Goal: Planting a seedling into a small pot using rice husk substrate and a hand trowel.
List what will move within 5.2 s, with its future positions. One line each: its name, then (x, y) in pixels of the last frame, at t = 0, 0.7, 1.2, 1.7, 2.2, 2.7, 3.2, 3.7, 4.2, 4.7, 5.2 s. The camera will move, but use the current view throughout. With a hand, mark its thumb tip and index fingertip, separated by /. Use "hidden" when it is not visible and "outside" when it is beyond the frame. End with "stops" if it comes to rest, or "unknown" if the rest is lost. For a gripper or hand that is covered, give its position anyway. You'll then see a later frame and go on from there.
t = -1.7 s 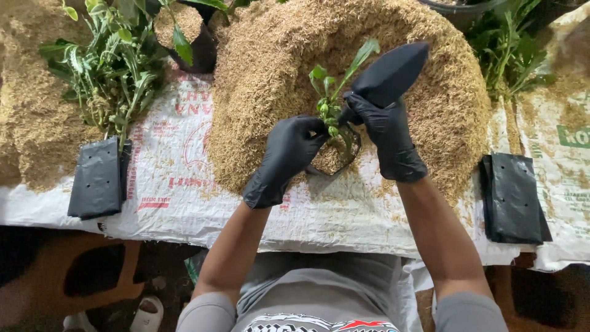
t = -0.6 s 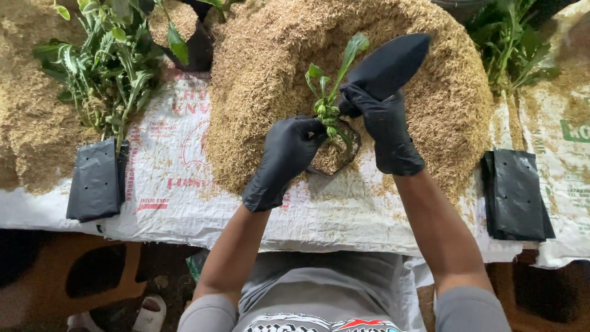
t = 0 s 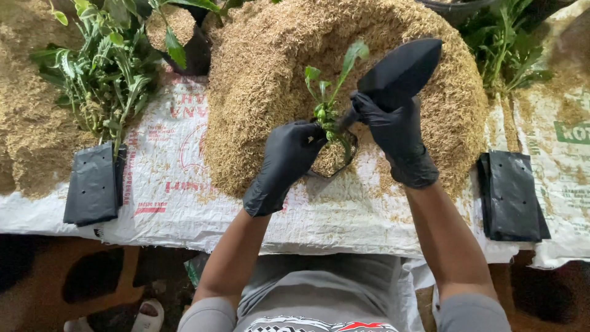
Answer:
black hand trowel: (387, 81) (387, 113) (392, 142) (368, 163) (362, 167) (382, 156) (420, 144) (406, 144) (408, 128) (416, 111) (406, 104)
right hand: (342, 104)/(359, 94) (356, 113)/(373, 100) (338, 145)/(351, 139) (336, 165)/(345, 154) (323, 168)/(329, 156) (332, 163)/(347, 151) (373, 147)/(397, 128) (362, 144)/(375, 131) (360, 124)/(375, 115) (373, 118)/(385, 106) (365, 112)/(380, 97)

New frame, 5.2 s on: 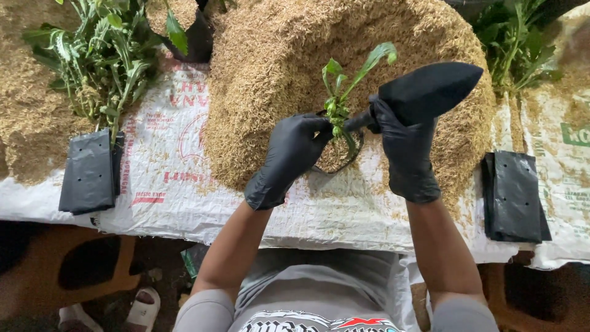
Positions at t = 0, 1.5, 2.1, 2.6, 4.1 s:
black hand trowel: (417, 98) (389, 73) (399, 73) (398, 77) (369, 71)
right hand: (373, 105)/(390, 89) (350, 83)/(370, 73) (357, 86)/(366, 79) (356, 91)/(365, 86) (339, 86)/(349, 80)

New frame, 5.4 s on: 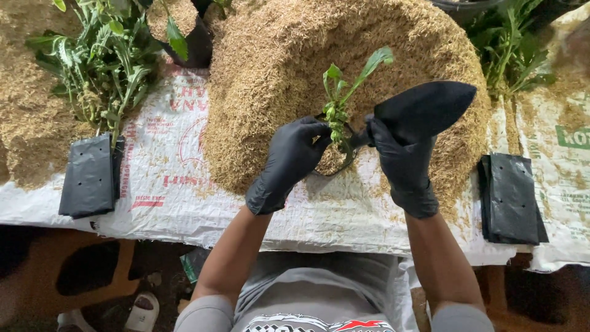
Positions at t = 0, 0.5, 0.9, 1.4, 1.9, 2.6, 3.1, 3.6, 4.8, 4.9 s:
black hand trowel: (413, 114) (386, 129) (409, 116) (396, 109) (484, 86) (412, 170) (527, 159) (473, 148) (466, 158) (447, 158)
left hand: (331, 141)/(332, 133) (331, 141)/(333, 135) (332, 141)/(332, 134) (331, 142)/(331, 134) (311, 139)/(316, 122) (296, 203)/(300, 189) stops
right hand: (368, 120)/(379, 110) (347, 132)/(363, 120) (369, 121)/(388, 107) (362, 118)/(376, 104) (434, 87)/(446, 82) (413, 196)/(414, 176) (499, 188)/(527, 167) (472, 171)/(487, 159) (472, 179)/(485, 167) (448, 184)/(461, 170)

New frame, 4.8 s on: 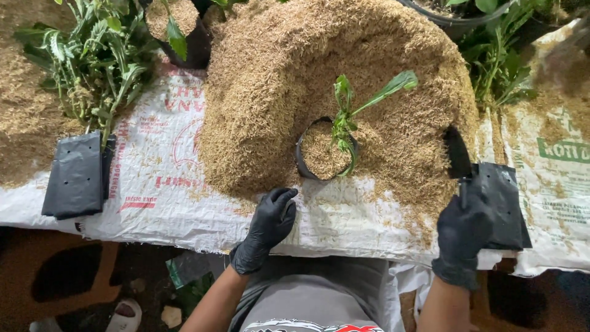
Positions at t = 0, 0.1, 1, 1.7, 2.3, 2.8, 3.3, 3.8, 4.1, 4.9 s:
black hand trowel: (460, 166) (441, 165) (462, 206) (429, 176) (396, 138) (389, 140) (413, 147) (445, 173) (415, 158) (395, 142)
right hand: (465, 186)/(478, 175) (442, 190)/(455, 177) (518, 218)/(523, 226) (473, 191)/(464, 190) (444, 140)/(449, 145) (433, 148)/(443, 154) (463, 161)/(466, 162) (492, 181)/(497, 187) (455, 167)/(454, 172) (449, 137)/(453, 140)

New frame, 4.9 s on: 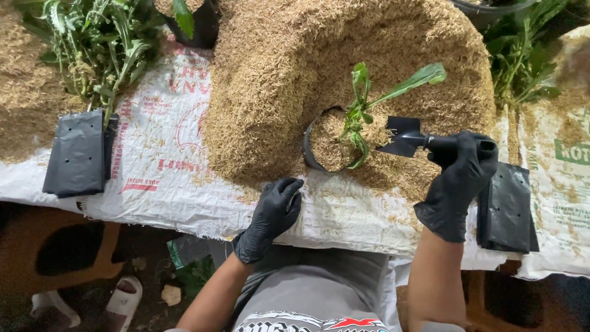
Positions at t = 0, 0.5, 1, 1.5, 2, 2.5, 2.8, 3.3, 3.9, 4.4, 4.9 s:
black hand trowel: (409, 137) (413, 145) (429, 152) (417, 143) (466, 162) (422, 162) (434, 158) (404, 120) (405, 106) (389, 118) (417, 137)
right hand: (469, 135)/(472, 138) (468, 136)/(470, 141) (486, 141)/(489, 146) (474, 142)/(479, 146) (527, 173)/(532, 181) (472, 164)/(477, 168) (487, 167)/(478, 169) (458, 117)/(449, 119) (450, 113)/(454, 113) (443, 111)/(445, 117) (460, 146)/(456, 147)

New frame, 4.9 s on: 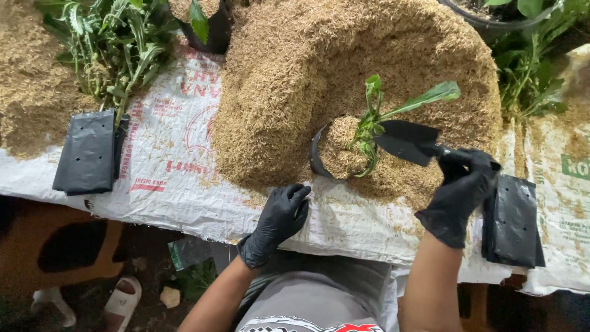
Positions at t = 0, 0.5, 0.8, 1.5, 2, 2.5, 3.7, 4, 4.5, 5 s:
black hand trowel: (426, 147) (467, 203) (410, 185) (413, 208) (378, 182) (378, 189) (400, 153) (388, 139) (396, 146) (461, 207)
left hand: (305, 201)/(310, 188) (305, 201)/(311, 189) (305, 203)/(311, 189) (304, 203)/(311, 190) (304, 205)/(310, 191) (304, 204)/(310, 191) (304, 204)/(309, 191) (304, 203)/(310, 190) (305, 204)/(311, 190) (316, 207)/(322, 193)
right hand: (469, 157)/(465, 158) (518, 210)/(517, 218) (453, 193)/(451, 196) (468, 223)/(467, 227) (432, 197)/(424, 206) (423, 201)/(423, 209) (441, 177)/(435, 176) (428, 150)/(420, 150) (442, 163)/(435, 161) (495, 216)/(502, 216)

